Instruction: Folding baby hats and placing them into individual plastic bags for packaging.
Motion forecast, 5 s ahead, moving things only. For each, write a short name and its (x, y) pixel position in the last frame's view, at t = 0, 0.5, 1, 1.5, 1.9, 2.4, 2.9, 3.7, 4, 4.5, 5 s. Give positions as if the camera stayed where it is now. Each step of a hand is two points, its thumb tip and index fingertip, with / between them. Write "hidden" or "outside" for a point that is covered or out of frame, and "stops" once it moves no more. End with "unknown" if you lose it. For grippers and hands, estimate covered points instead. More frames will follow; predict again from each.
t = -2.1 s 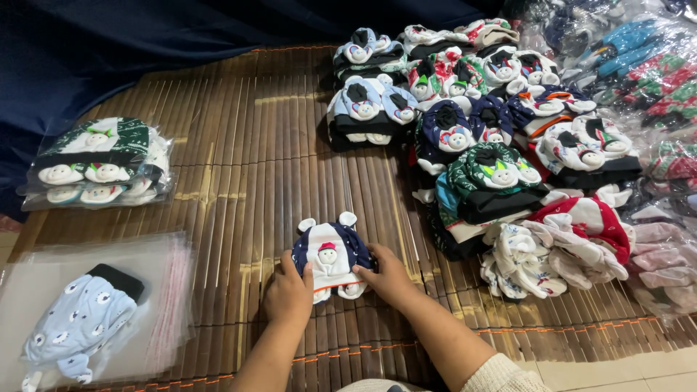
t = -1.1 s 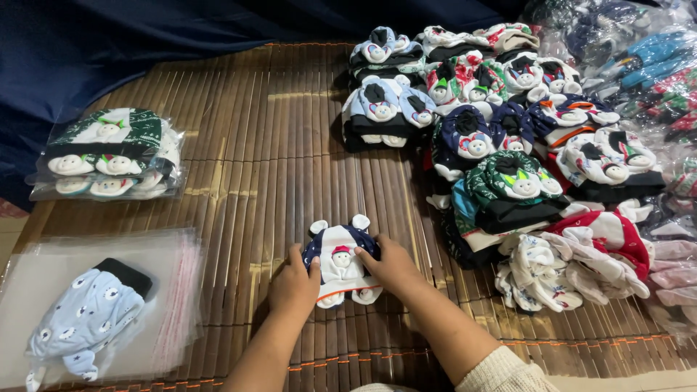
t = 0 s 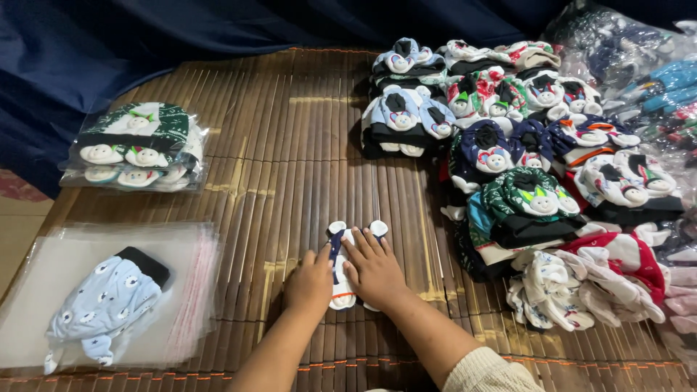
navy and white baby hat with booties: (351, 262) (349, 263) (354, 264) (358, 267) (358, 267) (358, 267) (358, 267) (358, 267) (353, 265) (355, 266) (396, 276)
clear plastic bag: hidden hidden hidden hidden hidden (107, 289) (112, 299) (240, 288) (240, 283) (261, 279) (287, 264)
left hand: (329, 266)/(327, 249) (202, 325)/(185, 304) (181, 337)/(171, 316) (175, 339)/(169, 318) (168, 340)/(164, 322) (162, 342)/(162, 316) (176, 311)/(157, 291) (175, 312)/(148, 291) (275, 292)/(253, 265) (311, 299)/(293, 266) (329, 310)/(329, 276)
right hand: (348, 262)/(343, 238) (352, 264)/(356, 236) (373, 282)/(377, 256) (312, 288)/(309, 266) (210, 342)/(201, 301) (178, 313)/(164, 304) (193, 304)/(179, 310) (315, 281)/(304, 284) (366, 260)/(381, 247) (373, 275)/(392, 256) (418, 270)/(432, 249)

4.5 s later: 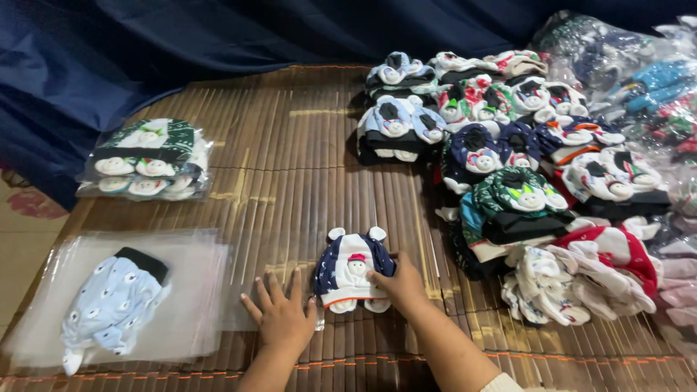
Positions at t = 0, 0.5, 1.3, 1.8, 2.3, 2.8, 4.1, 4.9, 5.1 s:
navy and white baby hat with booties: (355, 270) (396, 279) (395, 272) (388, 267) (392, 263) (400, 253) (389, 292) (389, 278) (379, 272)
clear plastic bag: (264, 283) (288, 268) (304, 265) (304, 265) (298, 264) (297, 251) (343, 245) (348, 243) (342, 246)
left hand: (312, 303)/(295, 271) (330, 314)/(330, 280) (390, 305)/(401, 291) (390, 296)/(390, 281) (352, 320)/(336, 287) (318, 309)/(324, 285) (359, 294)/(356, 287) (385, 292)/(381, 286) (394, 298)/(392, 292)
right hand: (372, 278)/(391, 259) (416, 273)/(430, 252) (424, 261)/(431, 259) (390, 301)/(400, 261) (418, 290)/(411, 261) (426, 288)/(420, 253) (408, 312)/(404, 277) (397, 306)/(417, 278) (395, 311)/(412, 280)

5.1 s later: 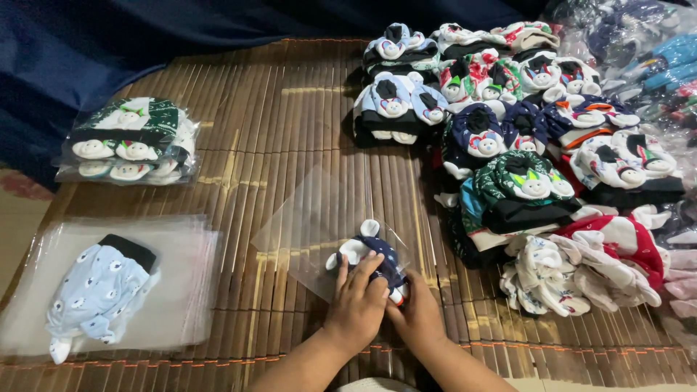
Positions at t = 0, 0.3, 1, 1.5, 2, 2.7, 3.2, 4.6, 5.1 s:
navy and white baby hat with booties: (371, 262) (364, 256) (349, 241) (347, 245) (352, 246) (348, 240) (348, 231) stops
clear plastic bag: (329, 240) (332, 238) (350, 254) (349, 254) (355, 255) (351, 250) (349, 240) (357, 248) (356, 249)
left hand: (385, 291)/(383, 286) (389, 288)/(387, 281) (400, 306)/(397, 303) (393, 301)/(390, 293) (403, 309)/(398, 304) (399, 309)/(397, 302) (402, 308)/(398, 302) (321, 274)/(305, 257) (307, 270)/(298, 247)
right hand: (387, 303)/(405, 271) (384, 296)/(393, 269) (378, 274)/(378, 245) (367, 282)/(365, 249) (368, 295)/(358, 264) (347, 275)/(339, 250) (346, 268)/(330, 251) (412, 246)/(410, 254) (406, 254)/(410, 261)

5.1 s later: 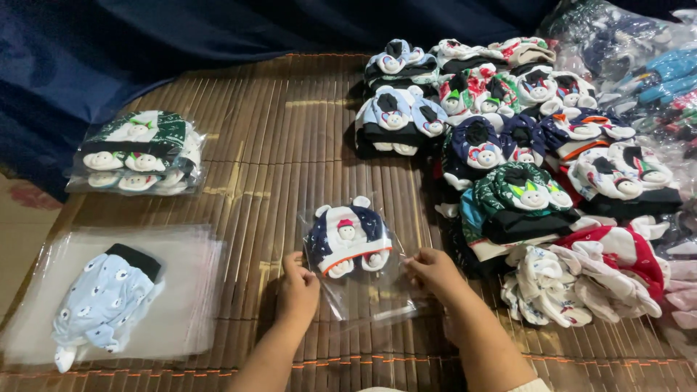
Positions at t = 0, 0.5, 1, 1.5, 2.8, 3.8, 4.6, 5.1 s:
navy and white baby hat with booties: (348, 237) (356, 244) (354, 246) stops
clear plastic bag: (357, 258) (360, 275) (355, 274) (357, 273) (357, 283) (359, 280) (355, 275) (354, 276)
left hand: (309, 279)/(300, 255) (350, 244)/(344, 216) (350, 246)/(348, 215) (352, 246)/(347, 213) (360, 278)/(353, 243) (338, 290)/(342, 256) (342, 285)/(345, 255) (345, 254)/(335, 223)
right hand: (408, 263)/(411, 270) (363, 239)/(366, 218) (356, 244)/(354, 215) (356, 246)/(355, 217) (362, 278)/(361, 238) (373, 299)/(368, 259) (379, 286)/(366, 259) (366, 258)/(368, 225)

